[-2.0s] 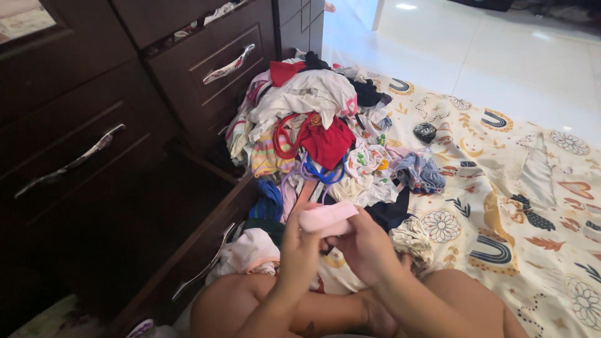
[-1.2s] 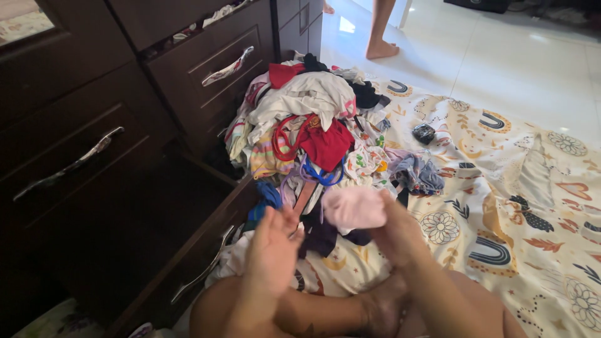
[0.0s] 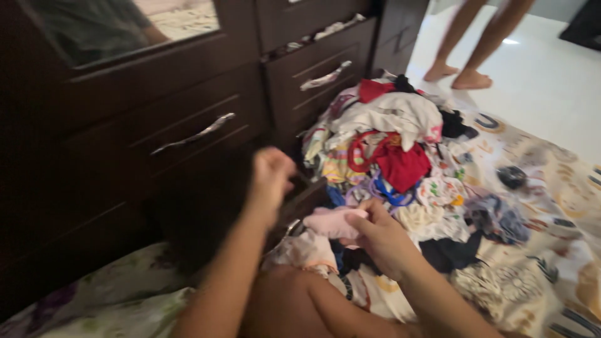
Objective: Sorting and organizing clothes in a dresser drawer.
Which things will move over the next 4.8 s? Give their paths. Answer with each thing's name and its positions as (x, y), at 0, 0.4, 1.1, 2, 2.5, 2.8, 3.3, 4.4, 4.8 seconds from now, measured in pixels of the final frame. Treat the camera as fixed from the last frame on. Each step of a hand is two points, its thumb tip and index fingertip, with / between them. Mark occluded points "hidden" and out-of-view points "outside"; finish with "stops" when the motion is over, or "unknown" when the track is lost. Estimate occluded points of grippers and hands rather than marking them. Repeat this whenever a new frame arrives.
folded pale pink garment: (333, 223) (327, 230) (317, 161) (253, 143) (263, 153) (253, 141) hidden hidden hidden
dark wooden drawer with silver handle: (193, 135) (199, 141) (251, 199) (255, 206) (255, 206) (255, 206) (241, 210) (195, 137) (203, 131)
blue briefs with green stripe: (336, 195) (336, 195) (336, 195) (336, 195) (336, 195) (336, 195) (336, 195) (372, 210) (433, 192)
left hand: (289, 167)/(279, 155) (231, 159)/(212, 138) (286, 218)/(269, 199) (181, 176)/(174, 179) (182, 170)/(175, 173) (196, 174)/(187, 167) (299, 202)/(304, 174) (235, 141)/(235, 111) (415, 194)/(425, 147)
right hand: (355, 213)/(354, 213) (352, 215)/(346, 211) (355, 167)/(352, 143) (288, 135)/(273, 138) (277, 149)/(279, 152) (332, 122)/(334, 116) (361, 251)/(361, 250) (406, 198)/(396, 193) (470, 185)/(457, 174)

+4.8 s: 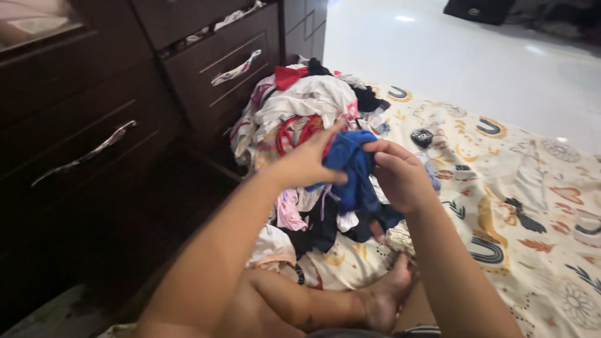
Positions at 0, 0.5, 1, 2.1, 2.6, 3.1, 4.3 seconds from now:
blue briefs with green stripe: (353, 169) (304, 190) (315, 218) (322, 224) (353, 203) (346, 193) (365, 168)
left hand: (338, 175)/(338, 129) (284, 144)/(295, 136) (276, 177)/(271, 161) (299, 274)/(305, 253) (295, 236)/(291, 232) (301, 186)/(302, 178) (265, 179)/(266, 167)
right hand: (380, 156)/(369, 149) (355, 224)/(346, 212) (381, 192)/(380, 189) (359, 202)/(355, 195) (445, 183)/(430, 174) (428, 172)/(424, 163) (480, 160)/(477, 155)

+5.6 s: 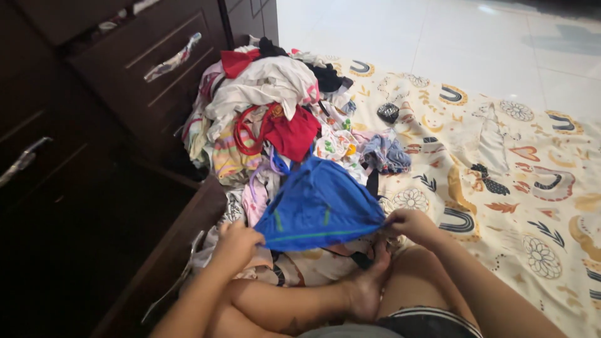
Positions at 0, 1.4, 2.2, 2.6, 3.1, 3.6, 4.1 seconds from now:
blue briefs with green stripe: (317, 207) (319, 210) (317, 202) (313, 198) (317, 198) (300, 200) (300, 203)
left hand: (252, 243)/(262, 242) (287, 248)/(289, 233) (299, 233)/(303, 221) (295, 205)/(293, 200) (294, 196)/(297, 188) (307, 216)/(295, 191) (301, 219)/(299, 206)
right hand: (392, 226)/(387, 223) (355, 242)/(344, 227) (331, 231)/(322, 214) (333, 204)/(332, 192) (342, 201)/(343, 191) (320, 193)/(321, 197) (314, 177)/(303, 181)

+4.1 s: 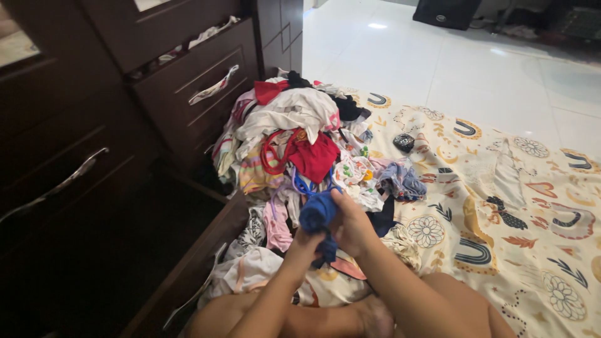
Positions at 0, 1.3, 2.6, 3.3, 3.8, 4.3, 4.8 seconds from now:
blue briefs with green stripe: (319, 216) (293, 238) (311, 254) (307, 242) (331, 217) (314, 225) (319, 243)
left hand: (319, 233)/(317, 220) (274, 230)/(278, 221) (289, 233)/(309, 228) (298, 228)/(294, 223) (317, 263)/(277, 207) (293, 225)/(295, 213) (287, 219)/(308, 225)
right hand: (335, 192)/(325, 195) (321, 237)/(313, 228) (320, 226)/(321, 222) (310, 250)/(314, 214) (347, 220)/(345, 198) (329, 232)/(324, 214) (348, 235)/(322, 226)

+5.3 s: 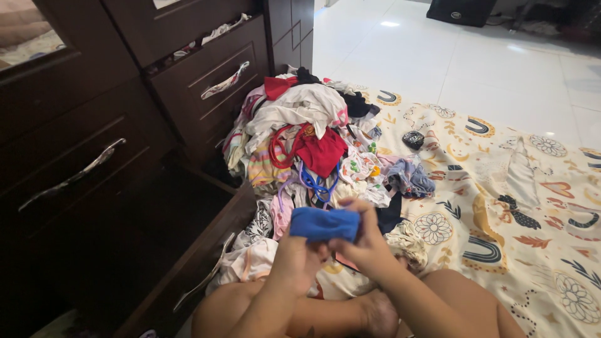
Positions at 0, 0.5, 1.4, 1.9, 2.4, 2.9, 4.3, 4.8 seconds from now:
blue briefs with green stripe: (324, 224) (327, 225) (334, 237) (328, 212) (329, 218) (317, 216) (303, 243) (308, 249)
left hand: (315, 218)/(321, 217) (320, 236)/(321, 220) (305, 221)/(323, 225) (326, 224)/(310, 208) (316, 233)/(309, 212) (296, 223)/(290, 202) (292, 243)/(295, 234) (299, 248)/(293, 239)
right hand: (334, 243)/(344, 205) (348, 220)/(336, 212) (360, 216)/(340, 220) (336, 226)/(348, 204) (356, 207)/(346, 207) (348, 214)/(332, 211) (331, 225)/(327, 231) (329, 235)/(323, 239)

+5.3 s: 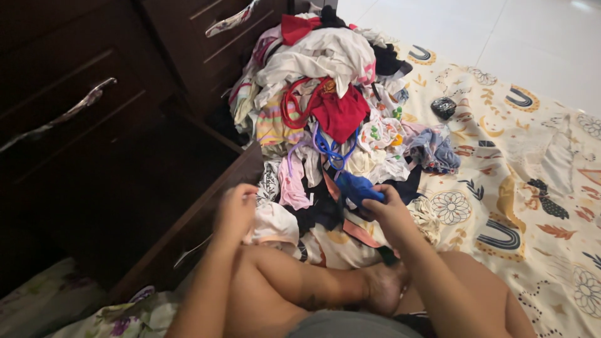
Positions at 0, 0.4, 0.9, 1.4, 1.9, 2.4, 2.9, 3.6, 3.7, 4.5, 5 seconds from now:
blue briefs with green stripe: (357, 191) (333, 206) (341, 220) stops
white top with peach trim: (271, 224) (273, 223) (298, 220) (291, 227) (325, 239) (336, 240) (338, 217) (341, 227) (340, 223) (440, 238) (474, 197)
left hand: (256, 197)/(257, 191) (275, 232)/(278, 219) (298, 176)/(304, 173) (297, 176)/(298, 166) (291, 172)/(291, 172) (284, 152)/(292, 158) (327, 183)/(332, 177) (330, 206)/(329, 193) (324, 208)/(319, 184) (373, 205)/(374, 195) (361, 207)/(362, 190)
right hand: (364, 201)/(369, 191) (342, 230)/(341, 206) (302, 233)/(308, 198) (325, 193)/(319, 190) (368, 164)/(360, 166) (377, 157)/(365, 160) (362, 175)/(346, 175) (354, 193)/(349, 177) (352, 200)/(355, 176) (398, 226)/(400, 223) (452, 218)/(454, 201)

